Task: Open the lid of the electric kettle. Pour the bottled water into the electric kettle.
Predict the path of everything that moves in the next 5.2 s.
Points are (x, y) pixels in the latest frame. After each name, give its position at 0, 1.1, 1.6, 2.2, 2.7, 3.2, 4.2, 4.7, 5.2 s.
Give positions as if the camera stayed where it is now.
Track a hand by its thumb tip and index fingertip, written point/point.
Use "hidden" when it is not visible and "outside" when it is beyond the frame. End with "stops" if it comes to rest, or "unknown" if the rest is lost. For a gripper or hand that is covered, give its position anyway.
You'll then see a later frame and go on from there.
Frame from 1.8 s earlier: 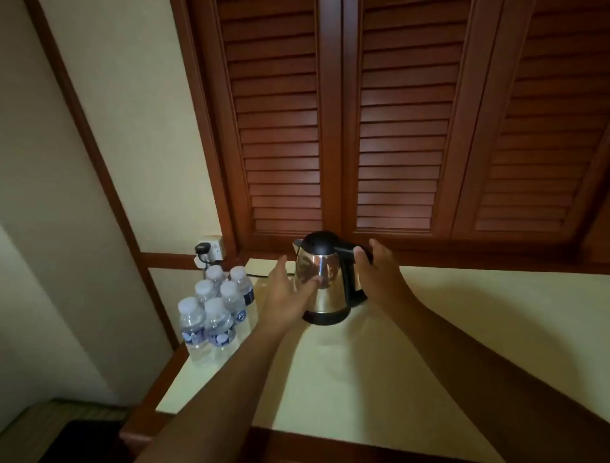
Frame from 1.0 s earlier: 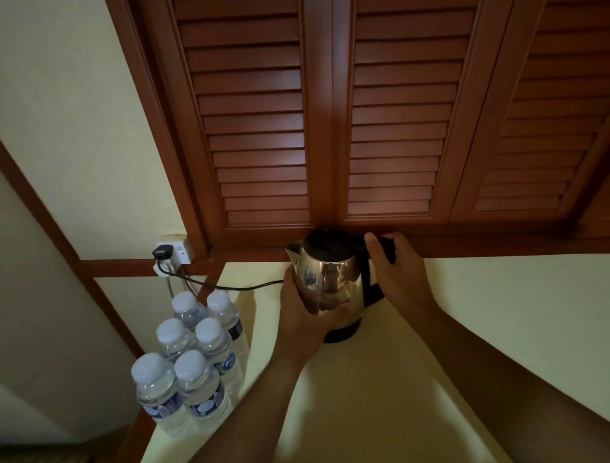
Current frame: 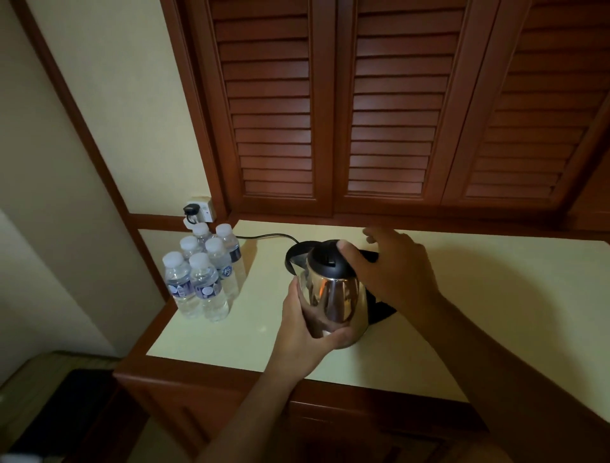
small plastic water bottle: (209, 287) (209, 287) (209, 287) (209, 287) (215, 278) (251, 284) (300, 338) (292, 320) (290, 261)
white bottle cap: (199, 261) (199, 261) (199, 261) (199, 261) (211, 253) (247, 246) hidden hidden hidden
left hand: (356, 330)/(304, 270) (342, 323)/(301, 278) (314, 308)/(303, 278) (183, 294)/(182, 275) (213, 307)/(183, 269) (263, 302)/(256, 274) (322, 347)/(312, 321) (313, 331)/(304, 304) (313, 281)/(301, 249)
right hand: (343, 240)/(362, 233) (410, 307)/(397, 298) (361, 323)/(361, 294) (197, 265)/(201, 253) (186, 249)/(206, 247) (206, 237)/(261, 262) (385, 357)/(389, 350) (374, 348)/(403, 315) (372, 354)/(398, 316)

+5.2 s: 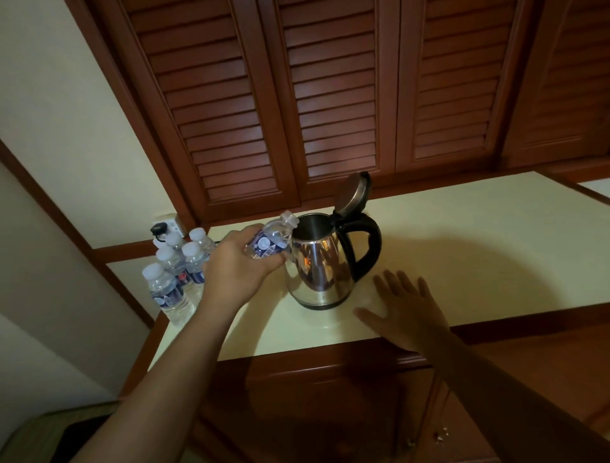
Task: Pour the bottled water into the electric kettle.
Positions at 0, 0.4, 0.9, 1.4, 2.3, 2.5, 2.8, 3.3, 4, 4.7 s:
small plastic water bottle: (267, 242) (265, 227) (269, 220) (271, 212) (278, 228) (294, 281) (304, 297) (332, 305) (487, 225) (571, 156)
white bottle cap: hidden hidden hidden hidden (372, 285) (345, 280) (344, 276) (373, 279) (505, 182) (582, 126)
left hand: (291, 251)/(274, 227) (279, 237)/(267, 205) (268, 230)/(273, 199) (258, 232)/(277, 200) (282, 242)/(268, 210) (305, 299)/(294, 253) (314, 314)/(306, 267) (350, 320)/(358, 294) (518, 236)/(488, 208) (577, 182)/(569, 170)
right hand: (360, 308)/(377, 271) (360, 304)/(378, 269) (361, 303)/(377, 270) (361, 303)/(375, 273) (367, 296)/(371, 284) (344, 292)/(345, 273) (347, 293)/(339, 267) (378, 292)/(367, 262) (493, 182)/(524, 212) (589, 125)/(580, 114)

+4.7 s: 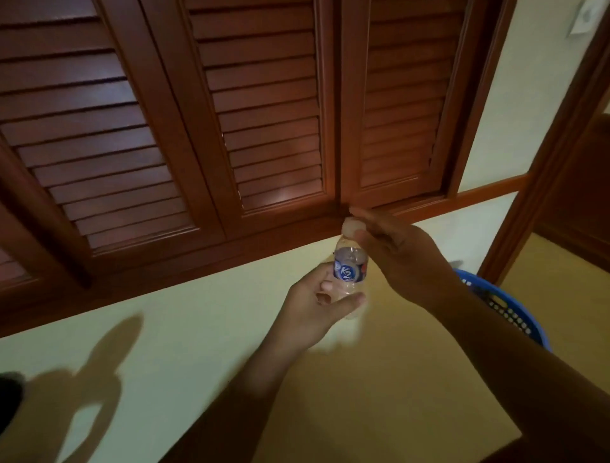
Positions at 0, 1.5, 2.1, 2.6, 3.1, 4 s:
small plastic water bottle: (349, 266) (354, 212) stops
white bottle cap: (354, 228) (354, 191) stops
left hand: (360, 299)/(353, 280) (230, 330)/(229, 298) outside unknown
right hand: (357, 231)/(349, 211) (243, 329)/(225, 301) outside unknown

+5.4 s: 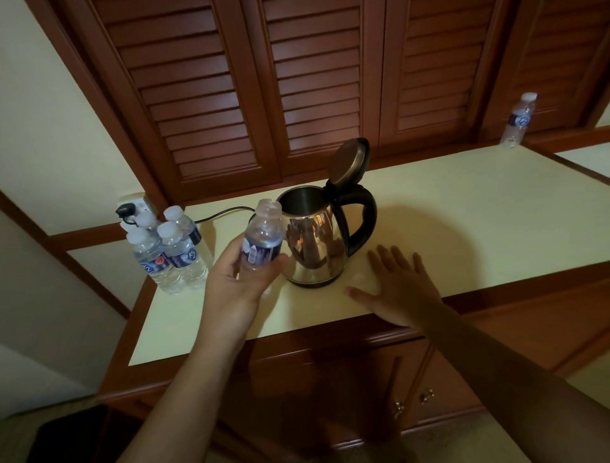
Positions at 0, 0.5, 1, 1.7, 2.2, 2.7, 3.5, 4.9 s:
small plastic water bottle: (260, 248) (254, 214) (255, 197) (269, 189) (278, 182) (266, 197) (382, 269) (543, 156)
white bottle cap: hidden hidden hidden hidden hidden (369, 261) (427, 236) (589, 110)
left hand: (284, 258)/(272, 230) (273, 227)/(245, 204) (254, 209)/(247, 178) (249, 203)/(262, 169) (254, 204)/(277, 168) (262, 212)/(249, 177) (392, 285)/(392, 251) (563, 160)/(563, 128)
right hand: (349, 288)/(370, 246) (351, 288)/(370, 247) (352, 287)/(363, 247) (355, 284)/(361, 250) (360, 280)/(356, 260) (362, 275)/(361, 257) (432, 251)/(421, 220) (606, 98)/(584, 96)

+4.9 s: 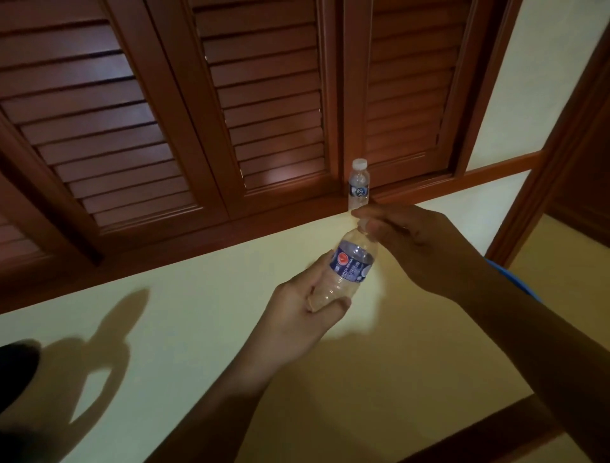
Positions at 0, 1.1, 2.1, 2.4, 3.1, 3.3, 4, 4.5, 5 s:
small plastic water bottle: (347, 266) (338, 192) hidden hidden hidden hidden hidden (311, 212) (311, 212)
white bottle cap: (368, 226) (339, 168) hidden hidden hidden hidden hidden (309, 187) (309, 187)
left hand: (343, 299)/(342, 248) (355, 213)/(332, 197) outside outside outside outside outside unknown
right hand: (372, 222)/(355, 210) (362, 234)/(362, 228) outside outside outside outside unknown

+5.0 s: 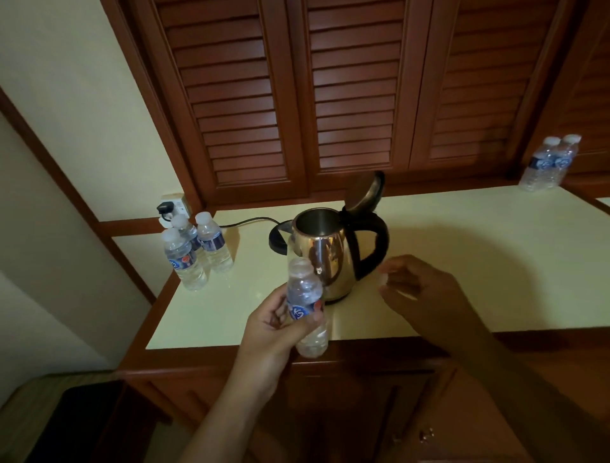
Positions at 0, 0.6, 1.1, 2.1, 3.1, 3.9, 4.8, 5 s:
small plastic water bottle: (306, 307) (294, 314) (284, 228) (279, 202) (292, 186) (321, 282) (502, 237) (548, 217)
white bottle cap: (384, 279) hidden hidden hidden (368, 293) (364, 262) (559, 186) hidden
left hand: (326, 314)/(313, 284) (310, 321)/(300, 288) (298, 245)/(289, 210) (267, 220)/(290, 189) (288, 212)/(306, 188) (332, 300)/(328, 250) (530, 234)/(533, 230) (584, 217)/(573, 189)
right hand: (380, 288)/(377, 274) (365, 302)/(384, 276) (360, 307)/(378, 273) (361, 305)/(367, 277) (367, 299)/(370, 294) (364, 281)/(364, 250) (564, 182)/(549, 186) (602, 158)/outside

